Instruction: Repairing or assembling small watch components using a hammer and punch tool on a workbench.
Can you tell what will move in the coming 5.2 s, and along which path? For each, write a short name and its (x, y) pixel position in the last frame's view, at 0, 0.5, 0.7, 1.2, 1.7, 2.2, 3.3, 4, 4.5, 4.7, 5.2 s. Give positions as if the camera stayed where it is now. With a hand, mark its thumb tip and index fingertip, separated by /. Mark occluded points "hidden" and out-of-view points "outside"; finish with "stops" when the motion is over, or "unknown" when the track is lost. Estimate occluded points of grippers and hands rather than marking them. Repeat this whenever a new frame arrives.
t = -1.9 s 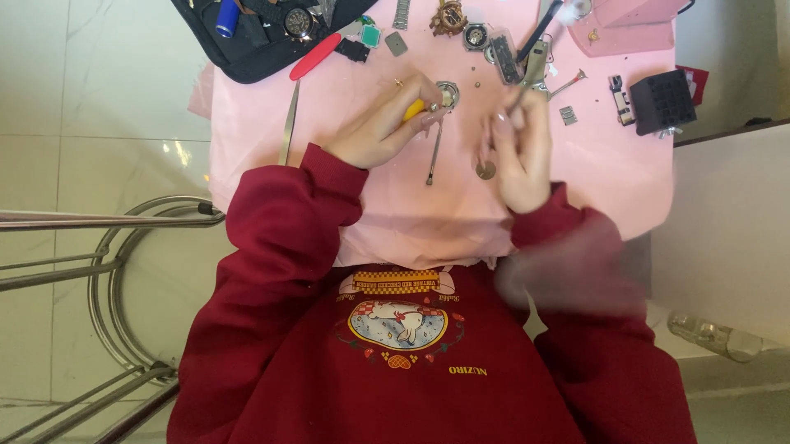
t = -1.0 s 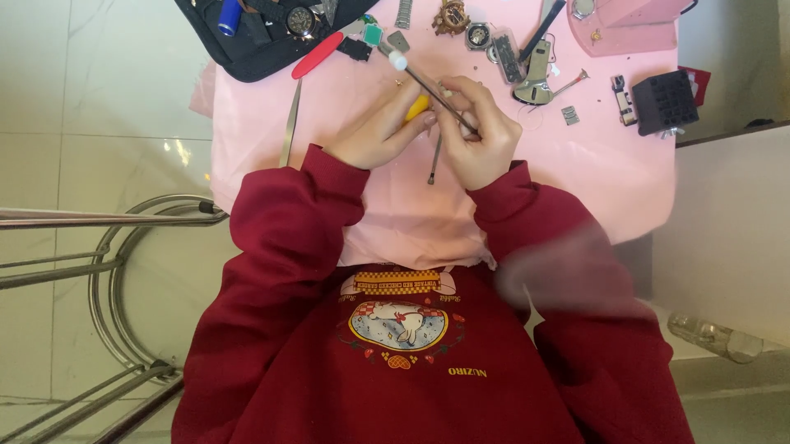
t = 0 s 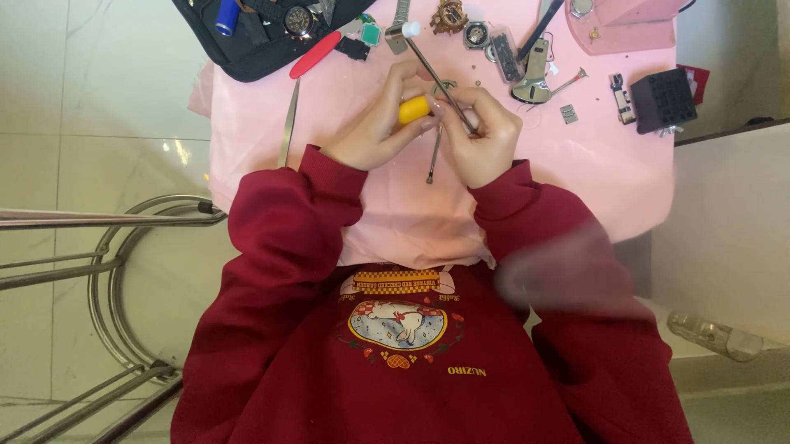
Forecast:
small hammer with white-tipped head: (438, 81) (423, 100) (436, 98) (403, 118) (401, 119) (401, 120) (400, 126) (391, 134) (389, 138) (388, 144) (390, 146)
yellow-handled tool: (415, 110) (403, 108) (404, 106) (404, 103) (403, 105) (404, 104) (414, 100) (399, 118) stops
left hand: (430, 116)/(427, 69) (421, 124)/(423, 106) (418, 120)/(420, 103) (411, 121)/(422, 92) (408, 121)/(425, 93) (402, 119)/(428, 92) (407, 120)/(422, 117) (408, 128)/(421, 108) (407, 123)/(417, 110) (411, 123)/(419, 110) (414, 135)/(417, 115)
right hand: (437, 104)/(441, 101) (426, 110)/(435, 104) (440, 111)/(443, 110) (443, 122)/(432, 114) (440, 124)/(426, 116) (441, 122)/(428, 115) (435, 121)/(425, 117) (423, 121)/(419, 120) (415, 124)/(414, 124) (414, 123)/(411, 122) (415, 120)/(411, 117)

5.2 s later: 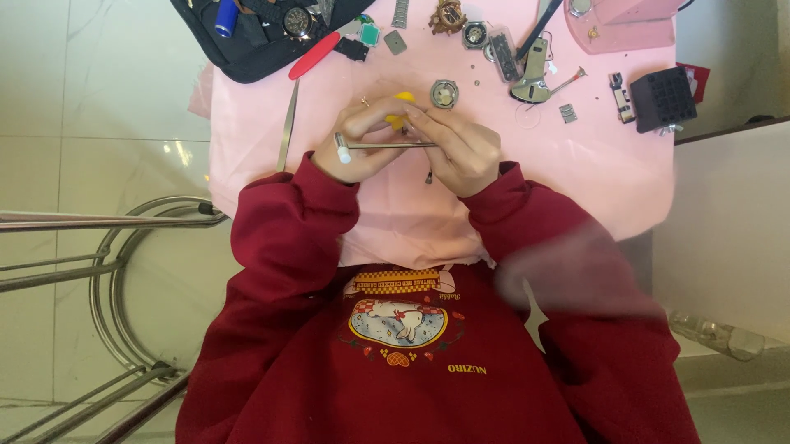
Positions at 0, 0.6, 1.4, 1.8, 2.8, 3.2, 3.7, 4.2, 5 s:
small hammer with white-tipped head: (388, 146) (397, 145) (471, 109) (484, 121) (395, 128) (413, 115) (424, 100) (428, 95) (407, 128)
yellow-handled tool: (397, 117) (399, 102) (402, 98) (402, 98) (399, 96) (398, 94) (396, 112) stops
thin metal pin punch: (405, 128) (411, 122) (418, 114) (417, 115) (419, 112) (423, 113) (418, 116) stops
left hand: (412, 134)/(415, 114) (418, 124)/(415, 124) (416, 122)/(418, 119) (415, 124)/(415, 119) (418, 125)/(423, 116) (417, 121)/(422, 112) (402, 122)/(418, 105) (395, 122)/(421, 96) (400, 118)/(421, 95)
right hand: (412, 119)/(408, 116) (421, 114)/(415, 114) (485, 120)/(489, 113) (496, 135)/(495, 135) (416, 111)/(419, 109) (425, 109)/(428, 110) (436, 104)/(435, 99) (441, 104)/(433, 99) (428, 116)/(416, 112)

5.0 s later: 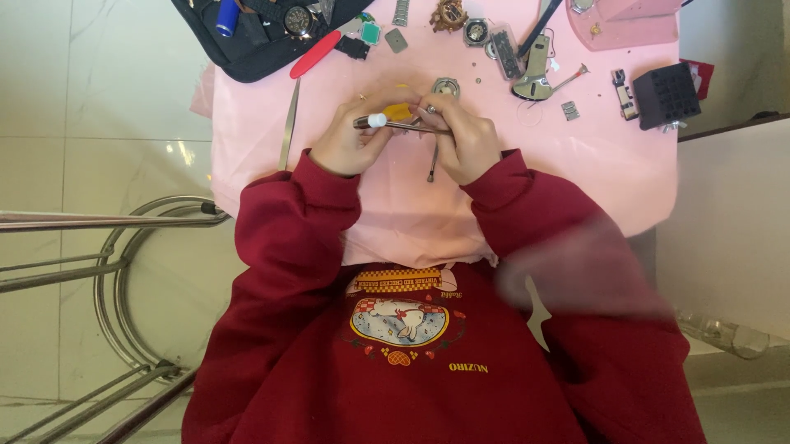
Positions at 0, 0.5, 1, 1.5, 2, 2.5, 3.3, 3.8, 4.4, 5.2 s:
small hammer with white-tipped head: (407, 127) (410, 127) (408, 129) (411, 125) (411, 122) (397, 127) (383, 154) (384, 164) (401, 163) (406, 164)
yellow-handled tool: (397, 111) (397, 111) (395, 110) (396, 109) (396, 106) (383, 113) stops
left hand: (401, 117)/(421, 94) (397, 117)/(419, 93) (402, 117)/(419, 97) (405, 118)/(417, 98) (400, 118)/(412, 92) (402, 122)/(408, 92) (397, 130)/(397, 102) (404, 126)/(398, 110) stops

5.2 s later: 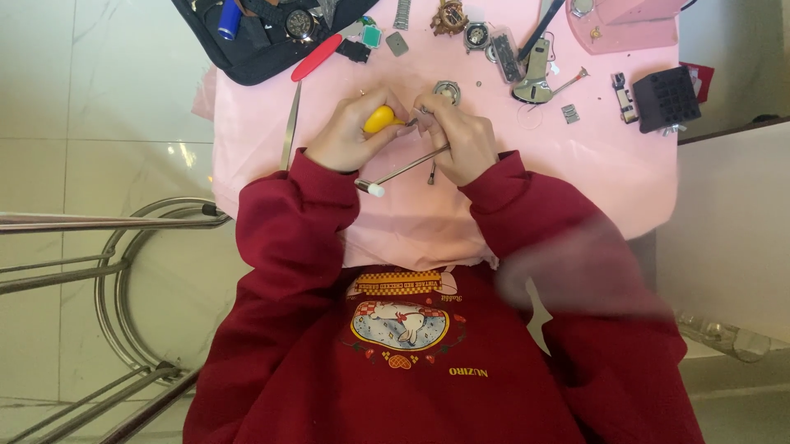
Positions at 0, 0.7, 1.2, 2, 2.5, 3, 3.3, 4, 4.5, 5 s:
small hammer with white-tipped head: (407, 168) (398, 169) (393, 169) (432, 128) (467, 93) (456, 105) (456, 113) (391, 118) (399, 119) (400, 133)
right hand: (428, 114)/(416, 110) (423, 119)/(409, 113) (420, 118)/(403, 111) (434, 99)/(427, 87) (487, 102)/(483, 103) (485, 117)/(479, 116) (484, 115)/(478, 116) (414, 109)/(415, 106) (430, 115)/(425, 104) (424, 106)/(428, 102)

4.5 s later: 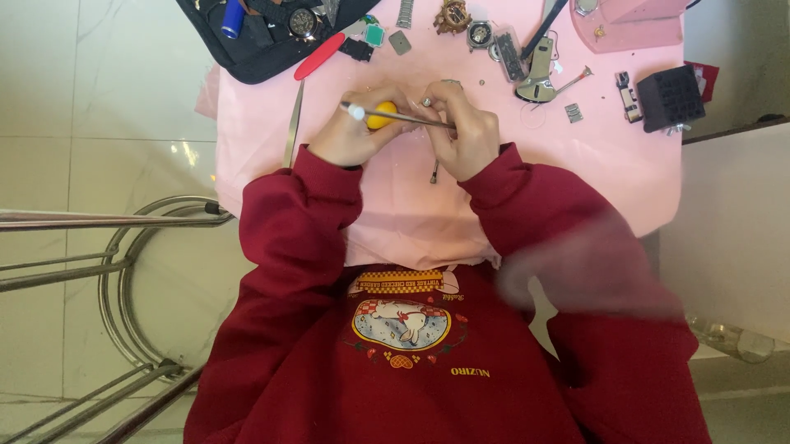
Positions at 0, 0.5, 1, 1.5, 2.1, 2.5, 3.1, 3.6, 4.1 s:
small hammer with white-tipped head: (402, 117) (403, 132) (404, 134) (406, 129) (405, 131) (404, 131) (510, 75) (495, 88) (479, 104)
right hand: (433, 114)/(428, 103) (427, 105)/(432, 101) (428, 104)/(434, 100) (429, 102)/(433, 100) (428, 102)/(429, 99) (429, 102)/(429, 98) (514, 96)/(513, 95) (508, 109)/(505, 114) (505, 103)/(501, 115)

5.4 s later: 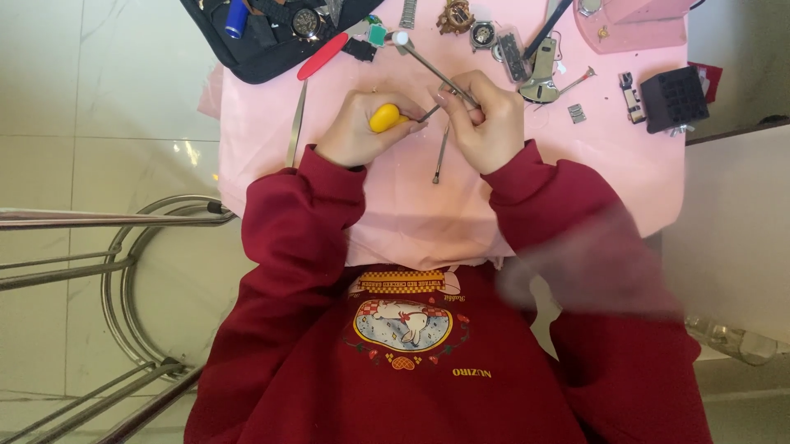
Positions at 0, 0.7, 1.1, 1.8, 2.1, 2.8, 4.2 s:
small hammer with white-tipped head: (437, 74) (431, 82) (487, 76) (495, 117) (512, 95) (495, 112) (436, 60)
right hand: (443, 91)/(448, 95) (437, 95)/(446, 102) (503, 89)/(490, 95) (524, 126)/(507, 133) (521, 125)/(506, 136) (500, 136)/(490, 149) (409, 102)/(435, 82)

